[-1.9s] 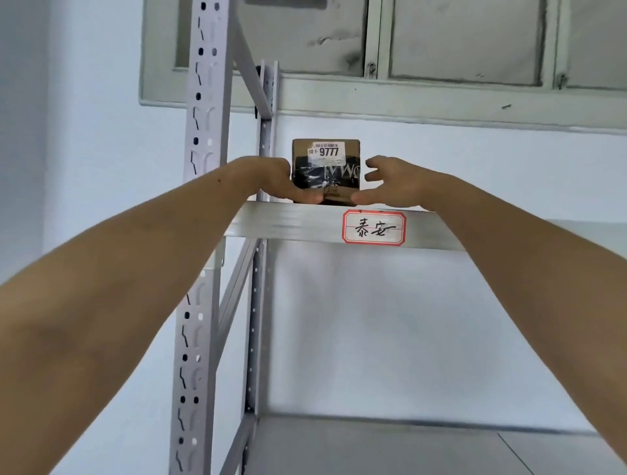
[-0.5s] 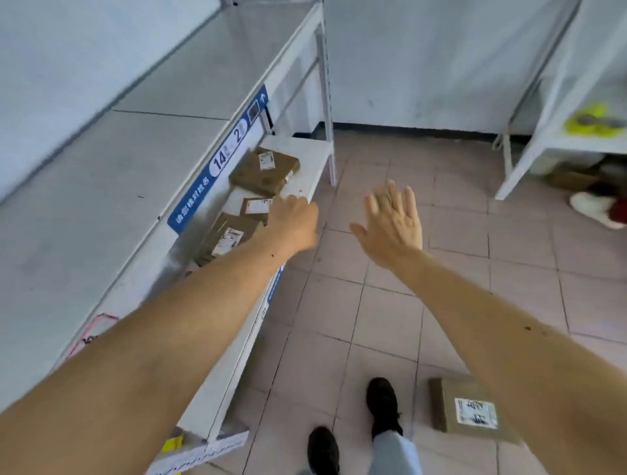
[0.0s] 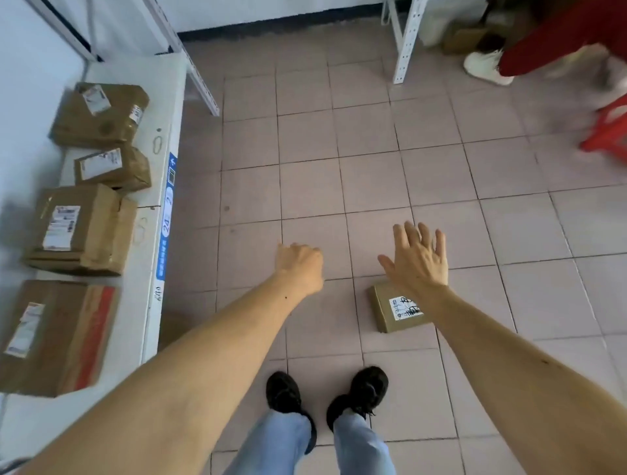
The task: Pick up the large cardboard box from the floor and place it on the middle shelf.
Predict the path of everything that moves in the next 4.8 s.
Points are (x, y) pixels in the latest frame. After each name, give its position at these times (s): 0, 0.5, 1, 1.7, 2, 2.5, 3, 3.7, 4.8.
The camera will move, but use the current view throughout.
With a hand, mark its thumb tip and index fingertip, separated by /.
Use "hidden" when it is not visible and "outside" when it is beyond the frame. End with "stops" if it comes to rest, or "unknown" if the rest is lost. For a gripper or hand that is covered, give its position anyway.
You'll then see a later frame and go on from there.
large cardboard box: (403, 306) (403, 306) (403, 306) (399, 282) (395, 270) (362, 189) (158, 6) hidden hidden
left hand: (319, 274)/(312, 262) (412, 317)/(401, 308) (443, 323)/(421, 330) (416, 292)/(393, 298) (412, 291)/(388, 287) (384, 225)/(347, 212) (231, 76)/(153, 80) unknown
right hand: (381, 255)/(398, 226) (441, 281)/(455, 261) (416, 278)/(424, 271) (417, 283)/(429, 287) (415, 272)/(428, 275) (392, 191)/(410, 185) outside unknown

